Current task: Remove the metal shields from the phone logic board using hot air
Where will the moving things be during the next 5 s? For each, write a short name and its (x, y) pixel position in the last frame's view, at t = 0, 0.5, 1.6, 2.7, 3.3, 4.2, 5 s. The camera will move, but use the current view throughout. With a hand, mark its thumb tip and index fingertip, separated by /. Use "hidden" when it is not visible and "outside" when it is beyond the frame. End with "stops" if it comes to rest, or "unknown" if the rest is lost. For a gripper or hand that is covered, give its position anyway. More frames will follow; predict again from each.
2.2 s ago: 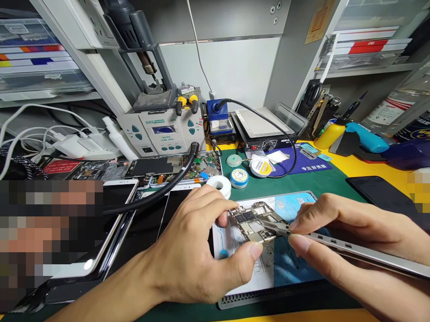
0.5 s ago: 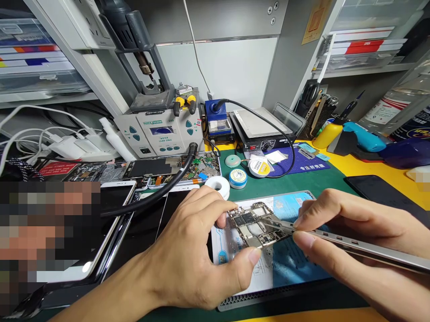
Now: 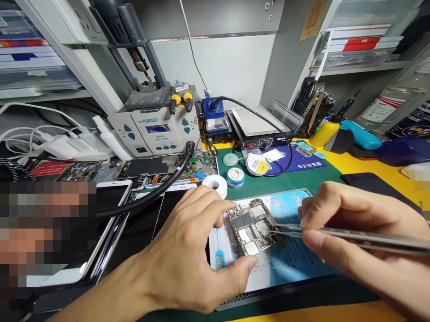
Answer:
metal tweezers: (349, 237) (345, 258) (346, 257) (348, 260) (349, 264) (349, 272) (353, 273)
left hand: (244, 253)/(241, 219) (241, 247)/(241, 209) (240, 248)/(242, 207) (241, 246)/(239, 211) (241, 246)/(239, 209) (240, 244)/(239, 207) (240, 247)/(242, 205)
right hand: (297, 226)/(320, 247) (305, 245)/(314, 263) (303, 246)/(314, 261) (302, 240)/(312, 259) (280, 238)/(302, 253) (307, 254)/(313, 271) (307, 255)/(319, 274)

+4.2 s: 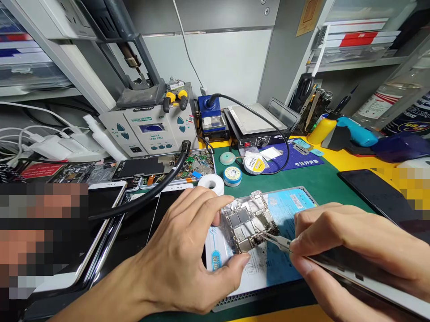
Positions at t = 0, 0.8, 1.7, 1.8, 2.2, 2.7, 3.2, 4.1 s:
metal tweezers: (345, 272) (349, 273) (350, 254) (351, 227) (334, 210) (328, 212) (326, 213) (332, 218)
right hand: (303, 253)/(309, 273) (303, 255)/(315, 275) (299, 232)/(316, 253) (293, 215)/(318, 238) (288, 205)/(310, 221) (281, 211)/(300, 224) (280, 213)/(299, 225) (280, 229)/(310, 235)

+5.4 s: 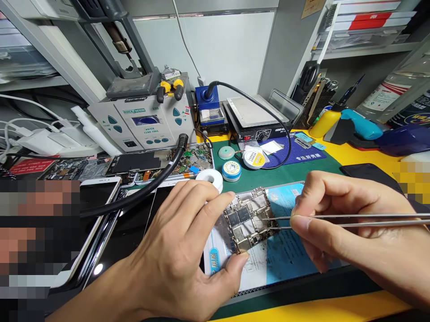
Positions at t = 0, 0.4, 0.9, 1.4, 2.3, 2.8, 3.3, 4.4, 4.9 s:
metal tweezers: (349, 220) (353, 225) (338, 188) (330, 234) (330, 238) (331, 241) (333, 241) outside outside
left hand: (231, 246)/(234, 203) (232, 246)/(234, 201) (230, 245)/(233, 201) (230, 244)/(233, 201) (230, 245)/(234, 200) (229, 245)/(233, 201) (228, 244)/(232, 200) (236, 251)/(233, 204) (121, 139)/(109, 132)
right hand: (276, 227)/(308, 228) (280, 220)/(313, 241) (293, 214)/(292, 207) (292, 221)/(309, 236) (288, 226)/(300, 238) (291, 233)/(305, 246) (292, 233)/(302, 244) (314, 195)/(332, 201) (340, 183)/(334, 195)

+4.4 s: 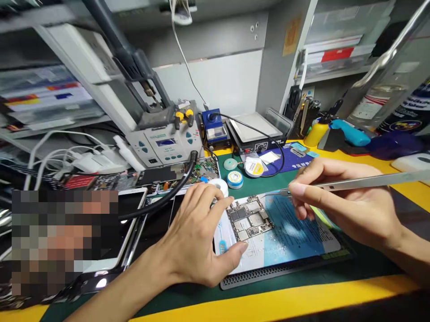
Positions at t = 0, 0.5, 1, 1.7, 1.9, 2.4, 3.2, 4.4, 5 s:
metal tweezers: (349, 184) (377, 174) (367, 174) (334, 163) (328, 164) (322, 162) (322, 163) (324, 158) (333, 192)
hot air gun handpiece: (121, 48) (121, 48) (121, 48) (121, 48) (121, 48) (121, 48) (116, 38) hidden (145, 63)
left hand: (240, 242)/(237, 206) (152, 159)/(144, 154) (146, 157)/(136, 148) (132, 171)/(125, 169) (142, 177)/(137, 176) (122, 113)/(115, 114) (126, 35)/(111, 36) unknown
right hand: (287, 194)/(302, 198) (298, 184)/(304, 194) (294, 184)/(301, 194) (285, 164)/(285, 171) (283, 162)/(279, 168) (280, 165)/(276, 170) (283, 165)/(276, 173) (284, 162)/(280, 170) (297, 207)/(294, 206)

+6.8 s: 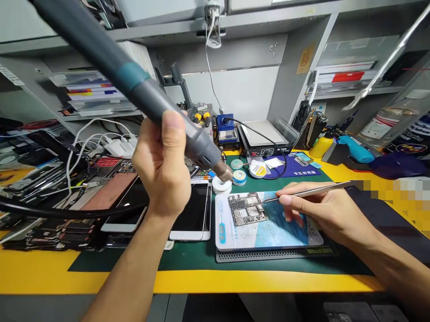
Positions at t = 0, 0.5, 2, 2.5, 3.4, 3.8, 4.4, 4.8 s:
metal tweezers: (309, 192) (303, 196) stops
hot air gun handpiece: (148, 97) (218, 134) (228, 140) (229, 141) (231, 143) stops
left hand: (168, 115)/(188, 119) (236, 138)/(241, 145) (260, 159)/(249, 152) (259, 158)/(253, 152) (242, 151)/(251, 153) (256, 156)/(249, 155) (220, 151)/(251, 154) (233, 154)/(251, 154)
right hand: (279, 200)/(277, 199) (276, 205)/(279, 208) (275, 204)/(279, 209) (276, 204)/(278, 207) stops

